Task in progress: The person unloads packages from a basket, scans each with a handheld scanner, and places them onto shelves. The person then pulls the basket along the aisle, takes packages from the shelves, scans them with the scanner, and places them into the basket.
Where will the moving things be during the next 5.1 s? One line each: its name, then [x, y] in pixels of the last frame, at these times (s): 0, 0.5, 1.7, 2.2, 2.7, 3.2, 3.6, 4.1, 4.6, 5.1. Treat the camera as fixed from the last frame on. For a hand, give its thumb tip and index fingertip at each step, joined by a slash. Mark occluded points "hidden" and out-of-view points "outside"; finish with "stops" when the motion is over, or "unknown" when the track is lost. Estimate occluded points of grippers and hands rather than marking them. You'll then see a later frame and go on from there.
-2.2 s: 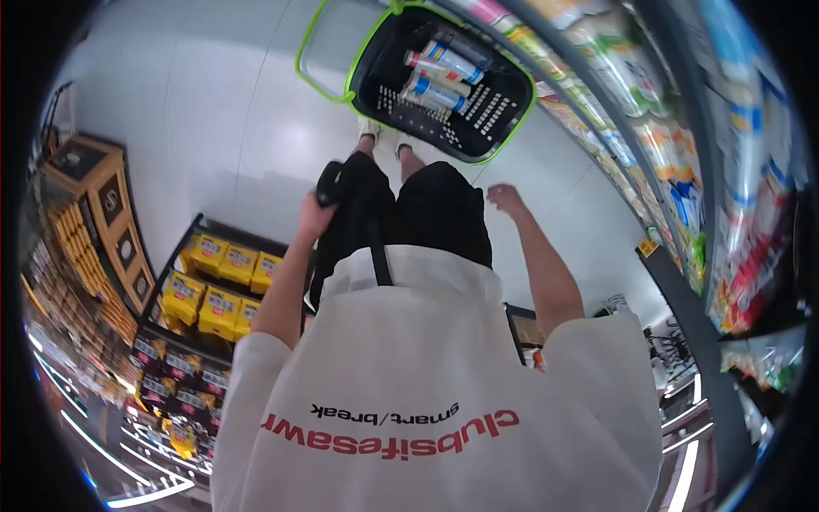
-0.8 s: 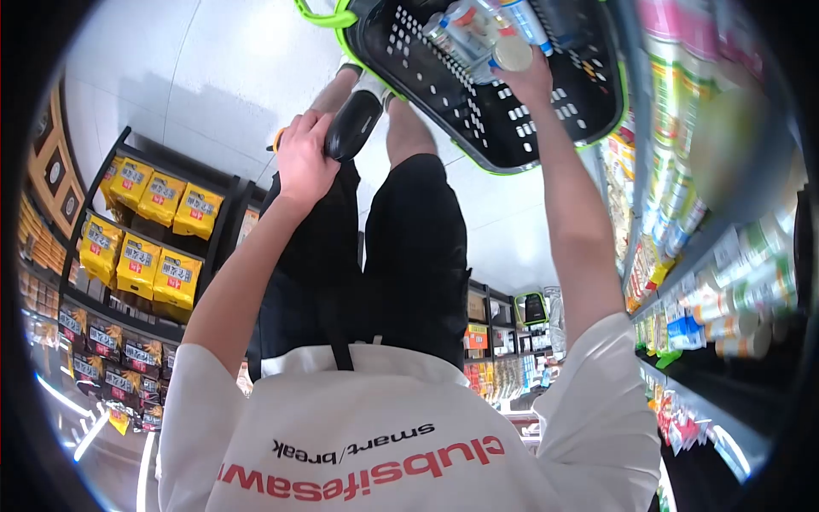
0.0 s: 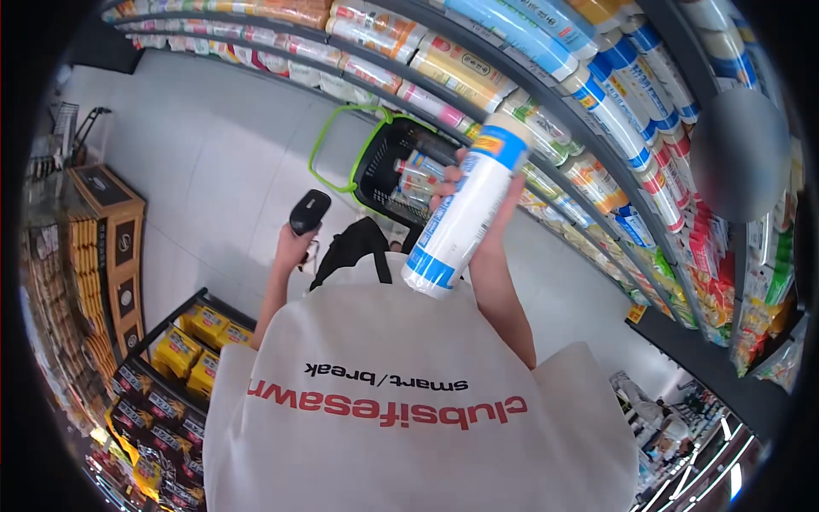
black handheld barcode scanner: [308, 211] [367, 243] [446, 270] [423, 250] [363, 233] [357, 231] [383, 228] [397, 227] [366, 221] [390, 219]
white and blue noodle package: [466, 205] [469, 233] [511, 246] [483, 243] [652, 131] [636, 101] [642, 108] [641, 106] [652, 129] [640, 166]
left hand: [318, 229]/[313, 228] [370, 270]/[368, 257] [439, 301]/[439, 286] [421, 281]/[412, 272] [372, 262]/[364, 260] [367, 259]/[359, 261] [386, 258]/[381, 254] [401, 255]/[393, 253] [374, 251]/[369, 247] [393, 252]/[388, 245]
right hand: [529, 178]/[463, 154] [510, 198]/[459, 192] [538, 240]/[523, 220] [508, 236]/[495, 222] [671, 148]/[651, 137] [668, 133]/[679, 147] [664, 142]/[674, 148] [646, 145]/[677, 134] [650, 173]/[669, 167] [623, 188]/[597, 165]

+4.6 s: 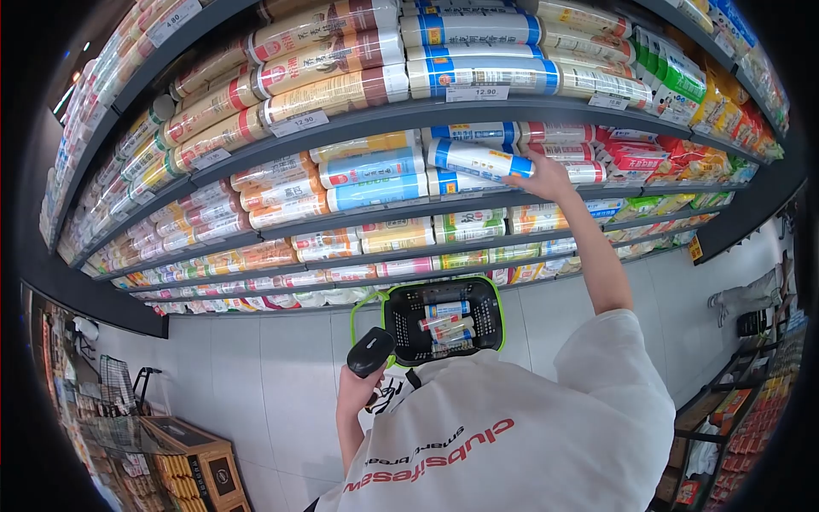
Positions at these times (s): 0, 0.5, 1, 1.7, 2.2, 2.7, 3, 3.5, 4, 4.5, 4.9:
black handheld barcode scanner: [370, 352] [381, 343] [376, 345] [380, 340] [377, 337] [383, 392] [382, 407] [385, 405] stops
white and blue noodle package: [481, 161] [493, 189] [482, 155] [471, 153] stops
left hand: [385, 366]/[382, 366] [393, 359]/[391, 358] [390, 361]/[388, 361] [392, 356]/[388, 356] [389, 350]/[387, 351] [391, 399]/[383, 401] [391, 412]/[383, 413] [393, 414]/[385, 413] [391, 403]/[381, 402] [392, 408]/[384, 407] [392, 410]/[383, 408]
right hand: [507, 184]/[525, 160] [493, 214]/[477, 218] [466, 168]/[465, 176] [493, 148]/[524, 142] [466, 121]/[478, 109] [472, 124]/[480, 131] [471, 122]/[479, 127] [504, 334]/[509, 326] [517, 342]/[516, 342] [501, 348]/[501, 351] [516, 380]/[515, 382]

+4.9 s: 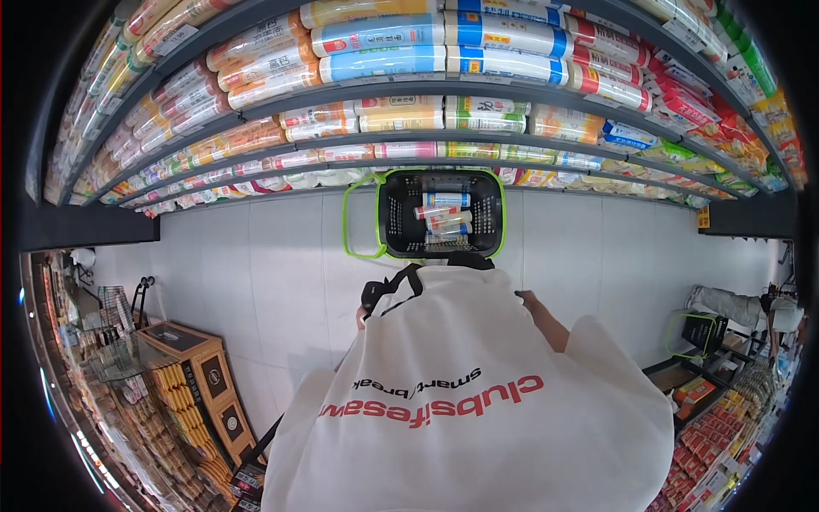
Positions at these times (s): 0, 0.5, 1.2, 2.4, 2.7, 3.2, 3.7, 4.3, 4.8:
right hand: [510, 293]/[508, 295] [508, 268]/[507, 270] [504, 272]/[503, 272] [499, 272]/[499, 274] [504, 278]/[505, 282] stops

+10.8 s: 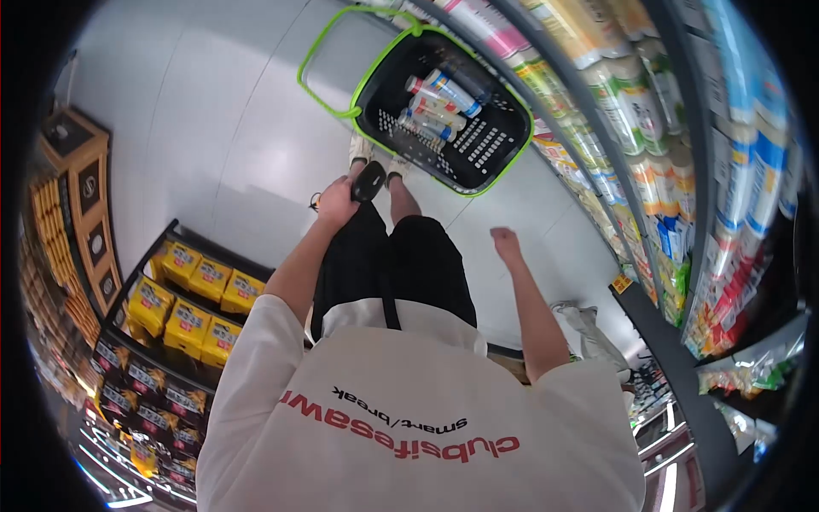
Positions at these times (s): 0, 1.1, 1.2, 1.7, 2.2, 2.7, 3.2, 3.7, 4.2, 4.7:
black handheld barcode scanner: [369, 180] [376, 165] [372, 162] [376, 159] [375, 162] [356, 175] [291, 205] [367, 377] [475, 366] [535, 347]
white and blue noodle package: [454, 92] [447, 88] [444, 85] [447, 90] [443, 90] [482, 139] [567, 253] [578, 252] [583, 248] [619, 283]
left hand: [357, 200]/[355, 186] [367, 167]/[369, 157] [364, 164]/[366, 153] [367, 160]/[369, 150] [365, 163]/[367, 153] [338, 195]/[342, 174] [290, 241]/[291, 213] [348, 406]/[363, 382] [437, 403]/[453, 367] [499, 383]/[508, 346]
right hand: [492, 229]/[492, 230] [446, 93]/[457, 80] [441, 95]/[457, 81] [435, 96]/[452, 83] [433, 99]/[447, 85] [490, 119]/[458, 100] [633, 255]/[569, 200] [637, 272]/[594, 207] [618, 256]/[599, 209] [633, 296]/[636, 259]

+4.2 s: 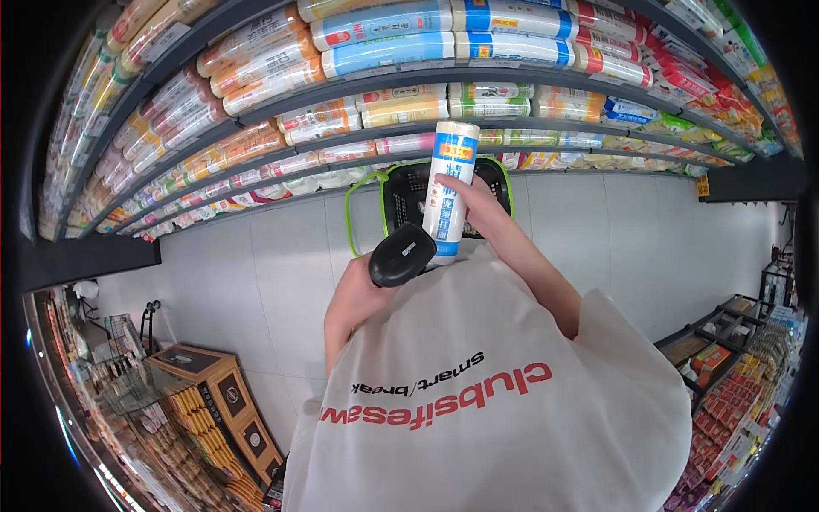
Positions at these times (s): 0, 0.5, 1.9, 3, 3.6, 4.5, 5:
black handheld barcode scanner: [402, 255] [442, 239] [430, 239] [413, 246] [439, 255] [426, 292] [431, 275]
white and blue noodle package: [449, 192] [497, 181] outside outside outside hidden hidden
left hand: [400, 278]/[399, 262] [432, 262]/[429, 247] [434, 261]/[426, 247] [420, 267]/[412, 261] [443, 277]/[436, 264] [427, 307]/[419, 297] [427, 284]/[424, 276]
right hand: [440, 179]/[436, 175] [485, 179]/[491, 165] [537, 3]/outside outside [513, 49]/[532, 23] [502, 229]/[505, 232] [441, 228]/[438, 223]

